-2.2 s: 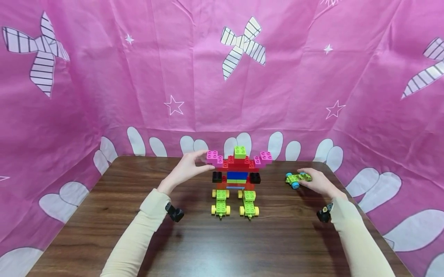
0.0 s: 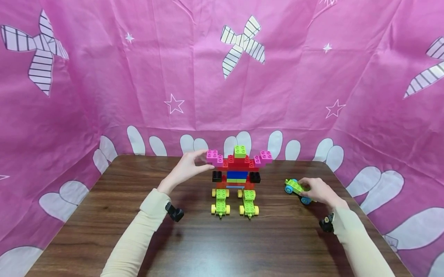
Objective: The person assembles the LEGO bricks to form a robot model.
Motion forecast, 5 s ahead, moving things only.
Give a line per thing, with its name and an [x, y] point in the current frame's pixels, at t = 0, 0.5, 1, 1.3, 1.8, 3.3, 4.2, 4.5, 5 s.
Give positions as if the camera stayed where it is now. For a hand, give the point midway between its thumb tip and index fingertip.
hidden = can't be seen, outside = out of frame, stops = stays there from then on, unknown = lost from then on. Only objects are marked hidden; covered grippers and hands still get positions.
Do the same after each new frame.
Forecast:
green LEGO car base with blue wheels: [298, 190] [301, 188] [305, 178] [307, 168] [301, 149] [259, 141] [243, 143] [242, 144] [239, 145]
right hand: [305, 191] [308, 189] [313, 179] [315, 169] [307, 150] [264, 142] [247, 144] [246, 146] [244, 146]

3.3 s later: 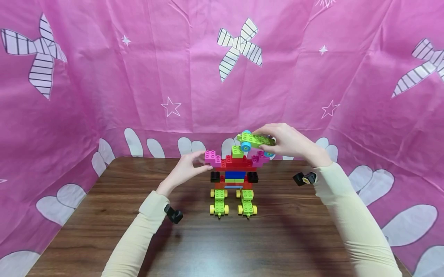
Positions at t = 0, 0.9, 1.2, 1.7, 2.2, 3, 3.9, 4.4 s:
green LEGO car base with blue wheels: [257, 142] [241, 144] [240, 145] stops
right hand: [261, 142] [245, 145] [244, 146] [241, 147] stops

